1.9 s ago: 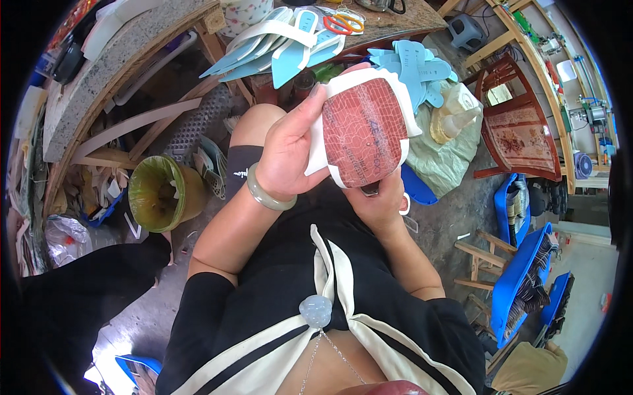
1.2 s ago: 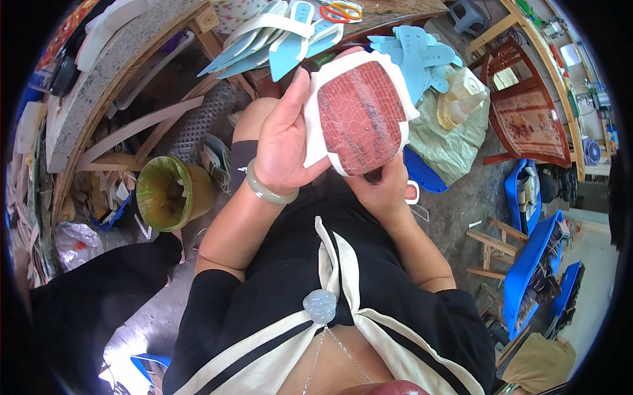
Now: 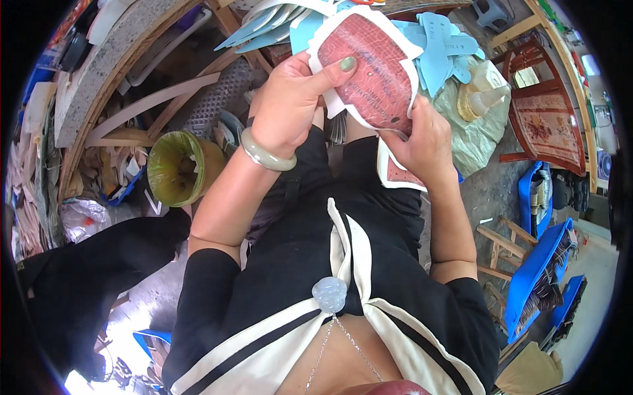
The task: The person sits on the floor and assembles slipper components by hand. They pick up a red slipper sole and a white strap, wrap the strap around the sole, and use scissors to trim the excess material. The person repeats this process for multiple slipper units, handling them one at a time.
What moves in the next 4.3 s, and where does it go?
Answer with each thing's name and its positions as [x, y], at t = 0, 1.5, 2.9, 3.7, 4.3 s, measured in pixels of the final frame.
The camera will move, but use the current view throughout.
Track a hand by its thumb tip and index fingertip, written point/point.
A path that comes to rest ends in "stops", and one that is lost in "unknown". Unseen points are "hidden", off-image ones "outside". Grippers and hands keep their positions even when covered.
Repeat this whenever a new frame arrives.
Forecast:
red insole with white edging: [372, 84] [302, 117] [271, 130] stops
white slipper strap: [358, 14] [278, 68] [260, 101] stops
red insole with white edging: hidden [399, 166] [399, 166] [399, 163] [386, 131]
white slipper strap: hidden [392, 116] [367, 82] [355, 92] [370, 77]
left hand: [348, 62]/[353, 50] [241, 57]/[255, 60] [249, 90]/[229, 54] [325, 76]/[356, 71] [343, 67]/[388, 72]
right hand: [382, 128]/[402, 106] [326, 122]/[290, 136] [387, 79]/[376, 60] [411, 183]/[409, 164] [395, 178]/[395, 156]

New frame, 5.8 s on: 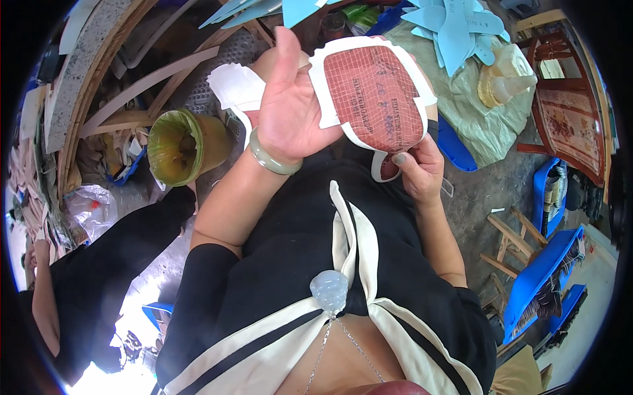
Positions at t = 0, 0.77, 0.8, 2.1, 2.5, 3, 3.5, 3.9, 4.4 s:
white slipper strap: [324, 89] [337, 93] [336, 93] [407, 61] [405, 59] [383, 42] [404, 58] [402, 59] [384, 50]
left hand: [278, 32]/[371, 45] [320, 37]/[382, 39] [320, 37]/[383, 40] [293, 34]/[379, 34] [312, 36]/[377, 35] [315, 33]/[382, 35] [315, 32]/[381, 34] [309, 33]/[384, 39] [362, 84]/[385, 59]

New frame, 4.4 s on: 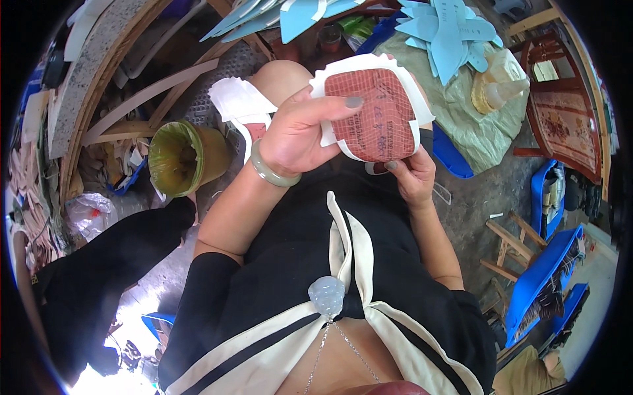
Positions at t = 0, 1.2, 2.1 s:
red insole with white edging: [254, 130] [254, 130] [246, 146]
red insole with white edging: [373, 120] [355, 118] [263, 132]
white slipper strap: [376, 63] [369, 63] [246, 82]
left hand: [355, 97]/[377, 72] [320, 74]/[334, 73] [262, 138]/[253, 132]
right hand: [386, 163]/[386, 143] [392, 176]/[350, 152] [291, 185]/[276, 145]

